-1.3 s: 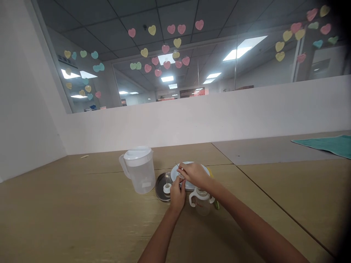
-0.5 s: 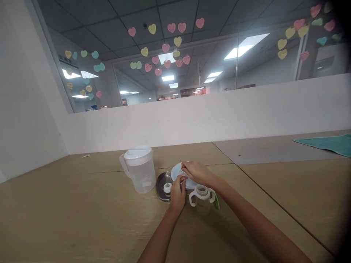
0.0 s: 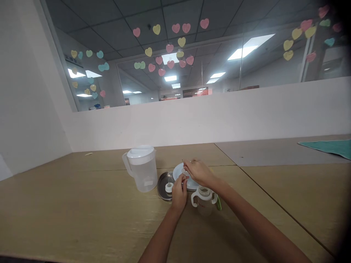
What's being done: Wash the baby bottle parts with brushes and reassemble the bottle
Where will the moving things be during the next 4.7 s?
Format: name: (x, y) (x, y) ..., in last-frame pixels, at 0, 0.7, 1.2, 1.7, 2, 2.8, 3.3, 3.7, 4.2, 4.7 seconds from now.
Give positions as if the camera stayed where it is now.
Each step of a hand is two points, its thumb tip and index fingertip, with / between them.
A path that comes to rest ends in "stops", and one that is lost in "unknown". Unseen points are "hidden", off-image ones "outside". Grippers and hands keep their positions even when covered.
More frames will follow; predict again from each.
thin wire straw brush: (184, 166) (183, 165) (178, 169) (181, 164) (186, 156) (194, 170) (195, 171) (189, 179) stops
right hand: (185, 168)/(186, 168) (184, 166)/(185, 168) (183, 169)/(185, 173) (184, 165)/(185, 169) (193, 154)/(191, 152) (202, 164)/(202, 161) (205, 164)/(202, 162) (198, 166)/(195, 166) (186, 176)/(184, 175) (200, 184)/(199, 185)

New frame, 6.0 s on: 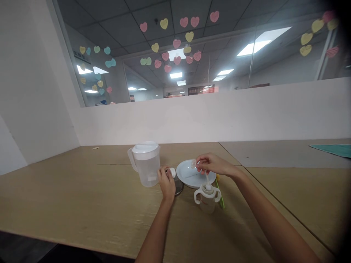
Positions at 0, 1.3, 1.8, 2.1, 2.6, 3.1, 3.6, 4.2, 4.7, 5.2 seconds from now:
clear bottle nipple with straw: (196, 163) (194, 177) (195, 173) (196, 172) (207, 161) (207, 174) (206, 179) stops
white bottle collar ring: (172, 172) (198, 174) (198, 169) (199, 168) (208, 162) (207, 179) (207, 186) stops
left hand: (168, 170)/(169, 168) (196, 185)/(199, 182) (195, 182)/(199, 180) (196, 183)/(199, 181) (199, 186)/(203, 183) (215, 201)/(200, 174) (212, 196)/(202, 177) (212, 196)/(202, 180) (210, 197)/(202, 182) (210, 196)/(202, 178)
right hand: (197, 166)/(195, 167) (198, 183)/(190, 175) (197, 175)/(192, 169) (199, 174)/(193, 169) (208, 165)/(203, 162) (205, 177)/(202, 176) (210, 181)/(201, 180) (211, 180)/(199, 178) (210, 184)/(201, 181) (209, 181)/(200, 176)

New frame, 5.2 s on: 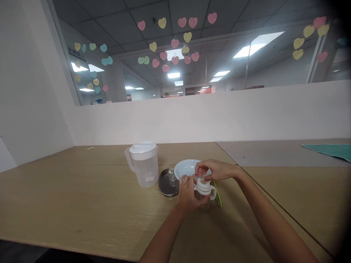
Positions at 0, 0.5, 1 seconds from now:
left hand: (208, 196)/(200, 178) (208, 196)/(200, 178) (208, 196)/(201, 186)
right hand: (207, 180)/(198, 176) (199, 179)/(198, 176) (203, 190)/(193, 172)

